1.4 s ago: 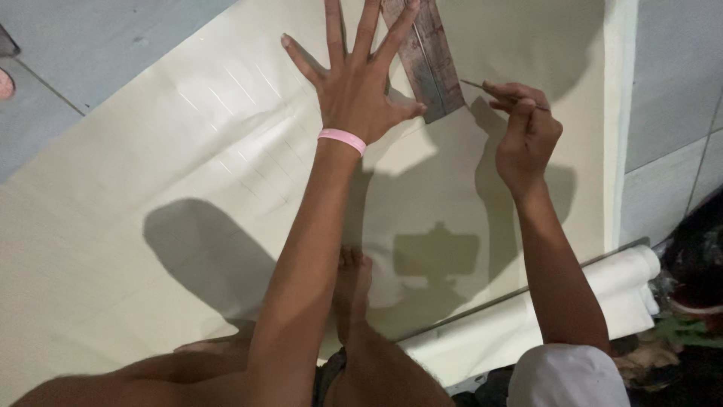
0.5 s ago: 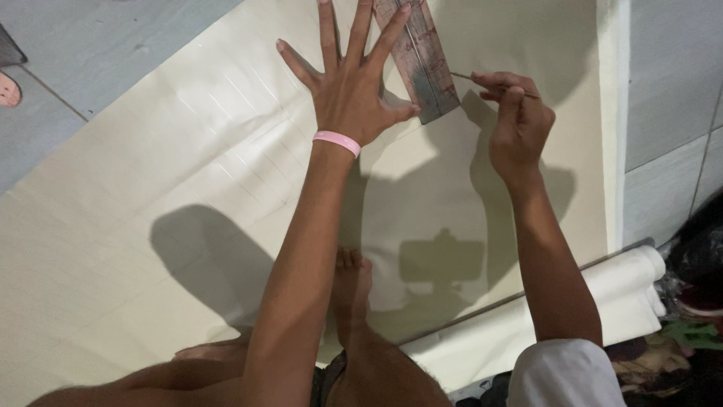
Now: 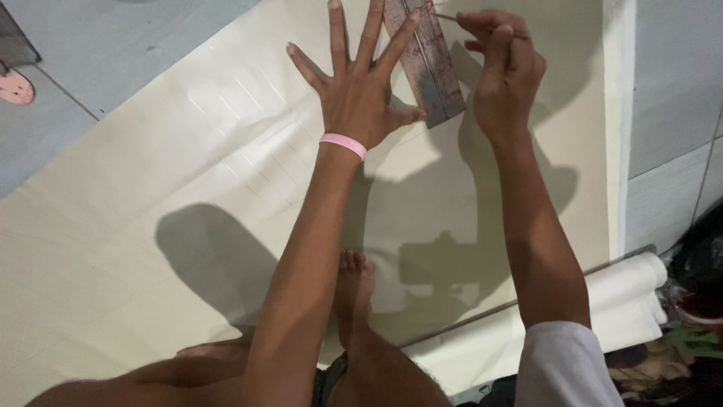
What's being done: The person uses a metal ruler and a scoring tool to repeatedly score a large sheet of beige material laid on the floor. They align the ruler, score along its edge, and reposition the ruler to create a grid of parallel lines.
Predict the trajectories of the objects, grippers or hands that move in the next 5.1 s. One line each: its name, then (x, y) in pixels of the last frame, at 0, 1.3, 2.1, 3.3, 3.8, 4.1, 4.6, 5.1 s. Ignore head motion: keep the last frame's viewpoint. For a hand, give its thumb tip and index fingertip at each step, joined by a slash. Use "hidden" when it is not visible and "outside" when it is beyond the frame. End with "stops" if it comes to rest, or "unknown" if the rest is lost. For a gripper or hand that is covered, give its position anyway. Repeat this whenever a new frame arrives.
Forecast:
reddish-brown slotted ruler: (425, 57) (428, 62) (430, 50) hidden (652, 24) stops
left hand: (422, 124)/(415, 19) (421, 125)/(418, 20) (424, 126)/(396, 13) (32, 200)/outside (147, 212)/(121, 175) (214, 190)/(202, 159) (255, 193)/(237, 172) (269, 195)/(255, 174)

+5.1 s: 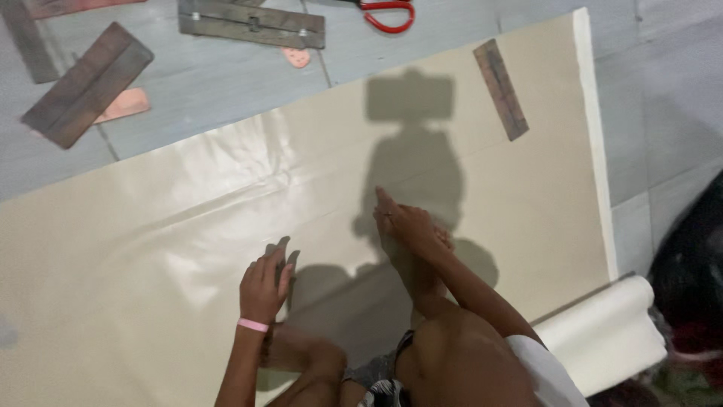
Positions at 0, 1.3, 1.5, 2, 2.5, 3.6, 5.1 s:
reddish-brown slotted ruler: (500, 90) (474, 114) (470, 110) (410, 158) (370, 176) stops
left hand: (290, 265)/(280, 250) (262, 283)/(250, 269) (232, 274)/(216, 251) (328, 188)/(325, 162) (366, 218)/(351, 166) (365, 228)/(345, 168) (366, 232)/(351, 160)
right hand: (375, 217)/(377, 187) (482, 163)/(495, 133) (471, 154)/(497, 118) (424, 202)/(432, 165) (389, 232)/(388, 194) (401, 197)/(408, 172) (397, 196)/(386, 186)

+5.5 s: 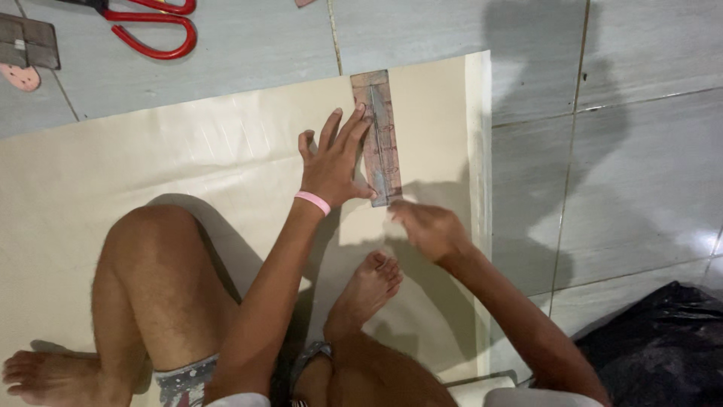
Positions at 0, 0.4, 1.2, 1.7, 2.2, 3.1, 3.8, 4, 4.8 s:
reddish-brown slotted ruler: (376, 138) (396, 133) (396, 134) (397, 133) (397, 130) (394, 129) (307, 144) stops
thin scoring tool: hidden (440, 184) (455, 185) (451, 152) hidden hidden hidden hidden hidden
gray ruler with black label: (26, 43) (26, 43) (26, 43) (26, 43) (26, 43) (26, 43) (26, 43) (26, 43) outside
left hand: (373, 204)/(369, 122) (396, 200)/(402, 127) (395, 203)/(401, 128) (395, 203)/(401, 127) (394, 200)/(400, 127) (395, 197)/(393, 114) (242, 77)/(214, 47) outside (90, 39)/(69, 44)
right hand: (406, 210)/(392, 200) (456, 186)/(441, 179) (471, 187)/(456, 181) (466, 157)/(453, 150) (433, 198)/(424, 181) (418, 174)/(406, 162) (440, 211)/(442, 201) (446, 201)/(450, 192) (466, 190)/(469, 186)

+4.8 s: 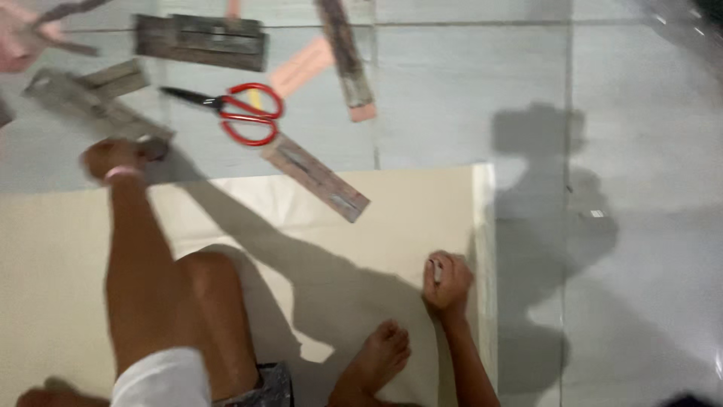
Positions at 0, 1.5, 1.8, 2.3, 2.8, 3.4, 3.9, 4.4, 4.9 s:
thin scoring tool: hidden hidden hidden hidden hidden hidden hidden (435, 195) (426, 292)
gray ruler with black label: (99, 111) (423, 234) (423, 231) (422, 230) (420, 229) (420, 228) (412, 230) stops
left hand: (117, 133)/(102, 137) (402, 255)/(405, 231) (401, 255)/(405, 231) (402, 255)/(406, 231) (403, 256)/(406, 231) (406, 258)/(404, 231) (408, 266)/(416, 223) stops
right hand: (430, 260)/(434, 256) (426, 278)/(442, 262) (425, 277)/(439, 259) (425, 276)/(439, 259) (428, 276)/(438, 259) (425, 276)/(437, 260) (491, 257)/(486, 250) (442, 205)/(436, 193) (447, 302)/(429, 289)

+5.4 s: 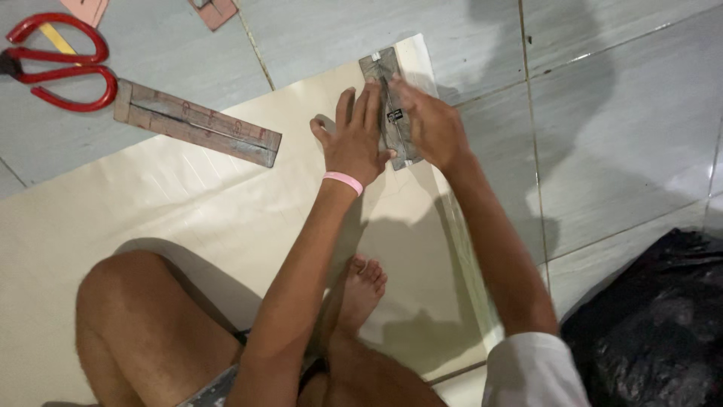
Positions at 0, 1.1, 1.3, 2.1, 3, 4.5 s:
gray ruler with black label: (392, 109) (361, 153) (342, 151) (404, 66) outside (335, 270)
dark brown slotted ruler: (5, 127) (5, 127) (5, 127) outside (177, 190) (225, 297)
left hand: (393, 157)/(377, 84) (247, 129)/(216, 97) (192, 130)/(158, 95) outside (201, 259)/(173, 239) (123, 356)/(101, 336)
right hand: (415, 110)/(403, 94) (409, 191)/(410, 153) (353, 160)/(364, 107) (441, 40)/(444, 45) outside (340, 299)/(342, 279)

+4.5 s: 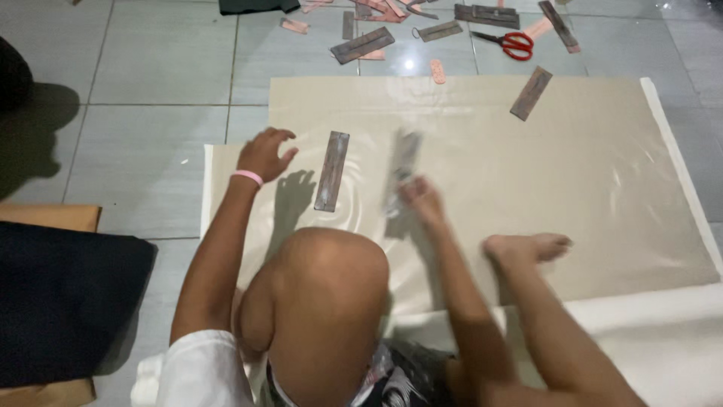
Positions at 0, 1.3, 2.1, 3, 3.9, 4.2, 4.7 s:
gray ruler with black label: (402, 175) (336, 240) (367, 301) (408, 261) stops
dark brown slotted ruler: (332, 171) (332, 171) (336, 173) (306, 161) (297, 154) stops
left hand: (294, 153)/(290, 141) (327, 244)/(330, 215) (361, 304)/(381, 280) (301, 219)/(304, 179) (299, 214)/(302, 174) stops
right hand: (402, 186)/(404, 185) (332, 249)/(352, 220) (346, 212)/(360, 189) (316, 219)/(325, 188) (311, 214)/(323, 186) stops

